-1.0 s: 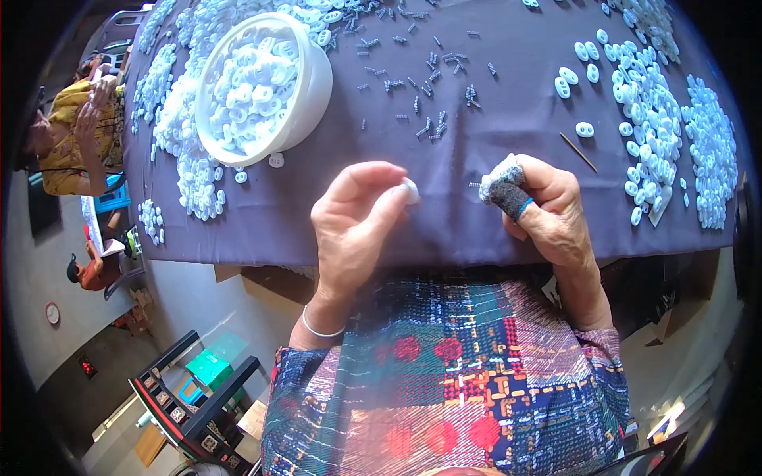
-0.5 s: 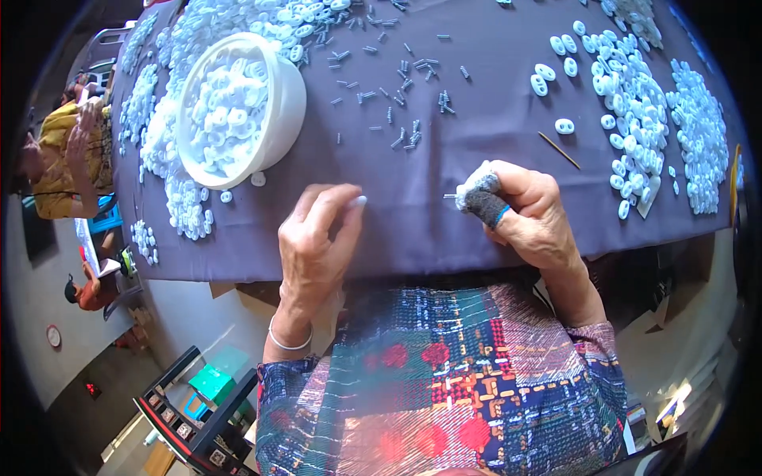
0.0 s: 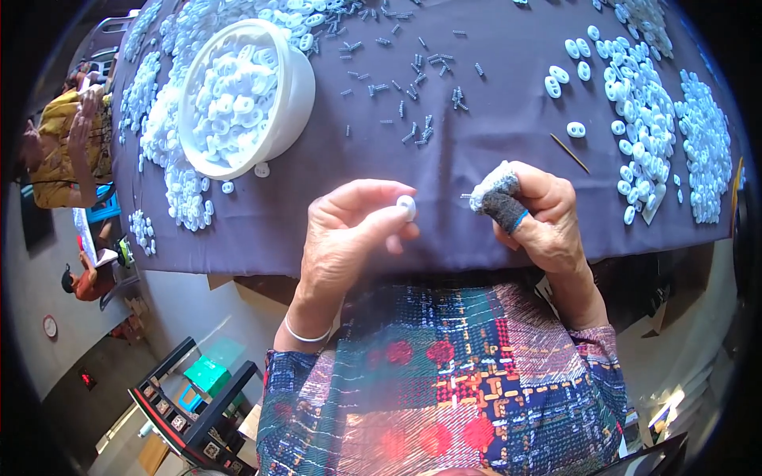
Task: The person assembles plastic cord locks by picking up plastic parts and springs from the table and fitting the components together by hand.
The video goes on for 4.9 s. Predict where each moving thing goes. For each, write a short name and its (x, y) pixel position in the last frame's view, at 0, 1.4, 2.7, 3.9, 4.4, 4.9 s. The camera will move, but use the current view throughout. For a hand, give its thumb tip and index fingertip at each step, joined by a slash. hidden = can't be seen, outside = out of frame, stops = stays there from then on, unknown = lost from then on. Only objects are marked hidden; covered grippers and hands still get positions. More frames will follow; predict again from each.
white oval cord lock housing: (406, 207) (418, 205) hidden (421, 202) (421, 198) (440, 201)
small white cord lock plunger with spring: (472, 196) (439, 204) (430, 201) hidden hidden hidden
right hand: (490, 207)/(482, 204) (460, 213)/(457, 209) (455, 213)/(448, 211) (449, 213)/(447, 211) (449, 213)/(445, 202) (448, 230)/(462, 205)

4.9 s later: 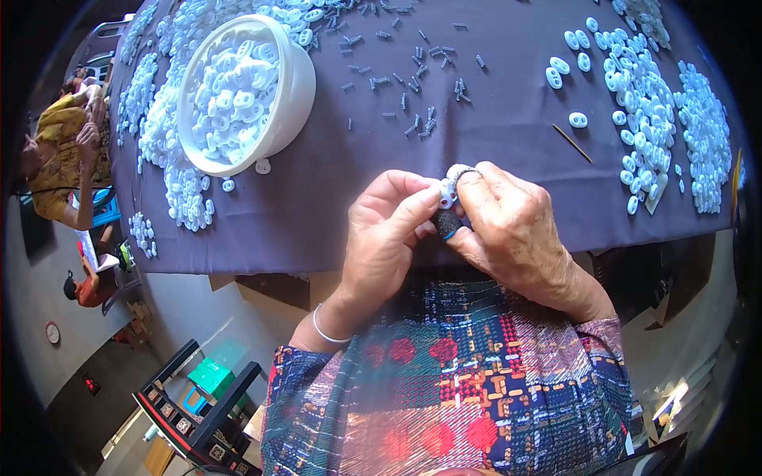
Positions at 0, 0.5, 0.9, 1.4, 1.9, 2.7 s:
right hand: (454, 223)/(468, 197) (471, 203)/(469, 190) stops

